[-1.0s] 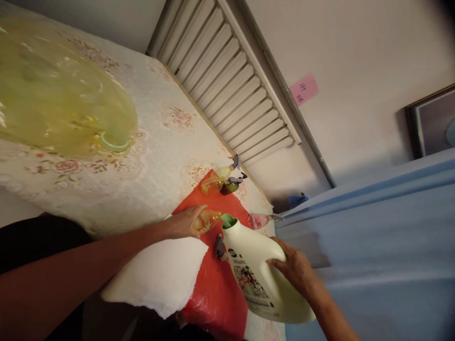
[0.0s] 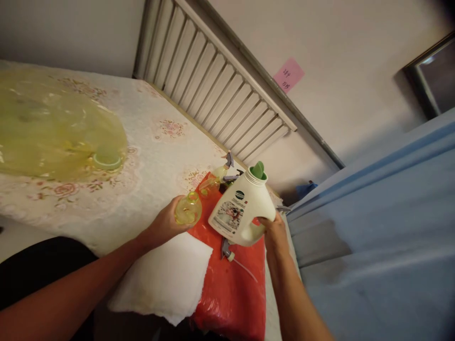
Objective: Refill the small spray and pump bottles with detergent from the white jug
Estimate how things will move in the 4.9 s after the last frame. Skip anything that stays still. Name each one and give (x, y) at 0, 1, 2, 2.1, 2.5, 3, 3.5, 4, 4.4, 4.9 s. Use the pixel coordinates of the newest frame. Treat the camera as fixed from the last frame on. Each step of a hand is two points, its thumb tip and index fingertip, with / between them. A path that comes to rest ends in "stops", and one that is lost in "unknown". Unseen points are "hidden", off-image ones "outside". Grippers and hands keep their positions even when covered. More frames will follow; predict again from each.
white detergent jug: (242, 208) (222, 209) stops
clear yellow spray bottle: (188, 211) (223, 292) (231, 281) (231, 281) (230, 280) (231, 281) stops
gray trigger spray head with tube: (227, 250) (227, 246) (324, 277) (328, 277) (303, 268) (258, 265) (260, 268) stops
left hand: (195, 221)/(189, 198) (231, 305)/(228, 278) (229, 301)/(233, 264) unknown
right hand: (257, 215)/(258, 208) (228, 260)/(227, 257) (317, 293)/(311, 278) (322, 294)/(315, 280) (298, 286)/(295, 270) (255, 283)/(252, 269) (253, 286)/(253, 272) (253, 286)/(251, 272) (252, 286)/(249, 273) (251, 286)/(248, 275)

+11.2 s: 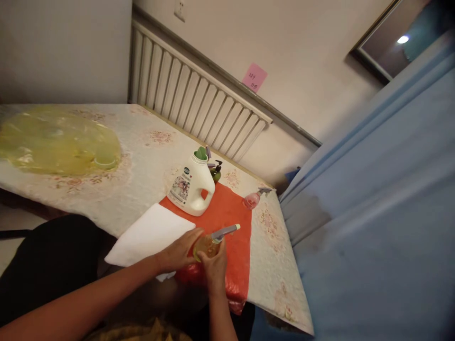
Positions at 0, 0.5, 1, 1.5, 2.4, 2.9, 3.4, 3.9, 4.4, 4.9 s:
clear yellow spray bottle: (205, 248) (208, 247) (254, 224) (253, 208) stops
gray trigger spray head with tube: (225, 231) (232, 230) (273, 212) (267, 198) stops
dark green pump bottle: (215, 174) (215, 174) (215, 174) (215, 174) (215, 174) (213, 174) (216, 175) (227, 197) (219, 235) (216, 240)
left hand: (196, 256)/(203, 231) (180, 225)/(182, 221) (178, 225)/(181, 220) (175, 228)/(178, 222) (175, 228)/(180, 222) unknown
right hand: (201, 251)/(217, 235) (206, 247)/(219, 236) (250, 220)/(260, 218) (250, 206)/(258, 205) (229, 191)/(233, 189) (214, 169)/(217, 167) (220, 170)/(220, 171) (233, 192)/(233, 194) (226, 232)/(226, 232) unknown

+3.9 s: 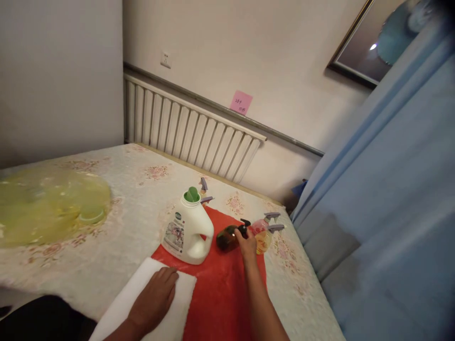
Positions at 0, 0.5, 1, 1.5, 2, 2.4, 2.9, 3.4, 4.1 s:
dark green pump bottle: (230, 238) (225, 297) (223, 305) (220, 314) stops
right hand: (237, 229)/(237, 230) (234, 289)/(234, 287) unknown

